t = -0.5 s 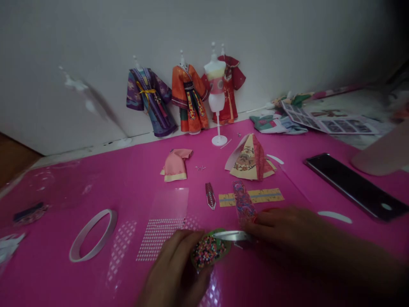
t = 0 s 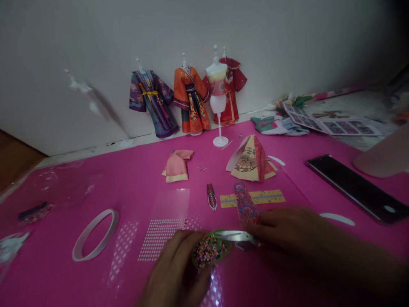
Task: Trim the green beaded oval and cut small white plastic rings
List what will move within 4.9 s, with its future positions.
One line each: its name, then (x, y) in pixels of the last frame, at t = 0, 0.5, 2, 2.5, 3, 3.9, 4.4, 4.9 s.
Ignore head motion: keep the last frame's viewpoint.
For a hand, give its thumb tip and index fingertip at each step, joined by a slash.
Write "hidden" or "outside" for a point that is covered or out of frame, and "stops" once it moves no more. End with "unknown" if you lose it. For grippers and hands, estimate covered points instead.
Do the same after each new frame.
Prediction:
green oval bead tray: (211, 249) (213, 249) (203, 235) stops
red-handled scissors: (247, 236) (247, 237) (248, 215) (247, 216) (249, 225) (255, 244) stops
left hand: (204, 258)/(207, 237) (203, 260)/(208, 238) (201, 258)/(209, 236) outside/(254, 274) (234, 300)/(245, 277) (228, 303)/(240, 283) (231, 303)/(239, 284) outside/(240, 281)
right hand: (270, 240)/(246, 235) (264, 241)/(244, 235) (265, 222)/(243, 214) (265, 225)/(244, 215) (269, 232)/(249, 228) (277, 243)/(259, 253) (283, 241)/(265, 256) (282, 243)/(257, 255)

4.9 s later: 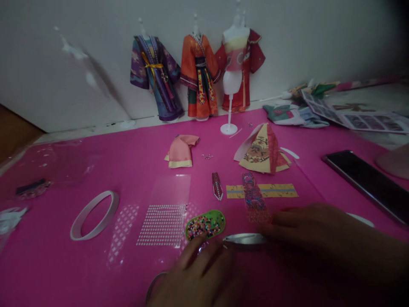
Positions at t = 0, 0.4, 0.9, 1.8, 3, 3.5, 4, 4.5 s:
red-handled scissors: (261, 239) (261, 239) (261, 239) (261, 239) (260, 239) (263, 237) (256, 250) (256, 248)
left hand: (239, 300)/(243, 273) (239, 306)/(245, 275) (236, 299)/(241, 273) (237, 293)/(242, 274) (226, 269)/(230, 251) (226, 269)/(230, 252) (215, 262)/(228, 255) (229, 273)/(232, 257)
right hand: (293, 239)/(264, 249) (292, 238)/(268, 249) (293, 239)/(267, 249) (291, 240)/(263, 247) (286, 242)/(259, 243) (284, 239)/(261, 240) (295, 266)/(257, 255) (294, 271)/(249, 253)

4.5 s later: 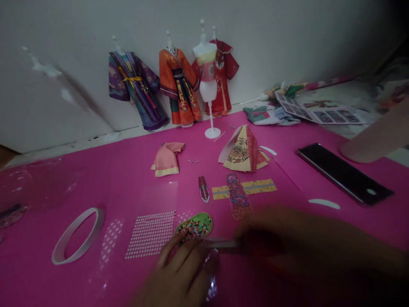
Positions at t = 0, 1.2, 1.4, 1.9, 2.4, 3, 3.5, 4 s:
green oval bead tray: (194, 228) (194, 228) (194, 228) (196, 227) (196, 232) (196, 233) (196, 234) (199, 237)
red-handled scissors: (238, 244) (238, 245) (237, 245) (238, 225) (239, 210) (239, 212) (241, 220) (244, 227)
left hand: (216, 272)/(219, 256) (215, 275)/(218, 257) (217, 281)/(219, 260) (190, 252)/(199, 235) (186, 244)/(194, 229) (187, 248)/(188, 228) (186, 245)/(187, 225) (194, 248)/(192, 225)

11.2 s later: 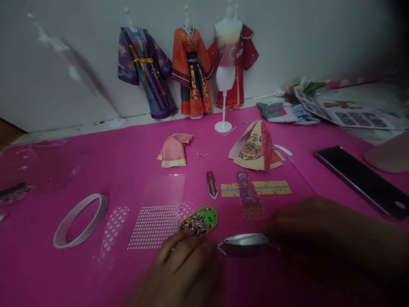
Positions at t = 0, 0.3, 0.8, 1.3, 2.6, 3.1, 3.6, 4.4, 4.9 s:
green oval bead tray: (198, 223) (198, 223) (198, 223) (198, 223) (198, 223) (200, 223) (199, 225) (208, 240) (211, 243)
red-handled scissors: (261, 239) (260, 240) (260, 241) (260, 241) (259, 222) (253, 214) (251, 211) (257, 234) (256, 239)
left hand: (225, 272)/(228, 265) (226, 272)/(228, 259) (227, 279)/(224, 261) (229, 271)/(227, 255) (219, 269)/(224, 259) (194, 249)/(207, 244) (190, 238)/(196, 225) (199, 256)/(201, 228) (203, 261)/(206, 232)
right hand: (281, 245)/(267, 250) (283, 241)/(268, 250) (284, 243)/(264, 251) (283, 245)/(265, 253) (283, 230)/(258, 226) (280, 226)/(254, 216) (271, 221)/(252, 213) (289, 245)/(262, 248) unknown

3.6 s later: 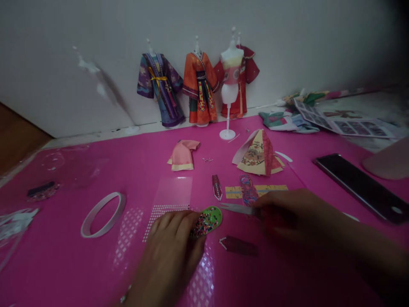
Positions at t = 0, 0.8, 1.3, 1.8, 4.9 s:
green oval bead tray: (205, 223) (214, 236) (216, 239) stops
red-handled scissors: (252, 211) (258, 231) (257, 235) (257, 239) hidden
left hand: (198, 232)/(204, 222) (206, 249)/(208, 223) (209, 255)/(212, 228) (209, 255)/(213, 230) (209, 252)/(212, 227)
right hand: (271, 220)/(253, 212) (286, 241)/(262, 242) unknown

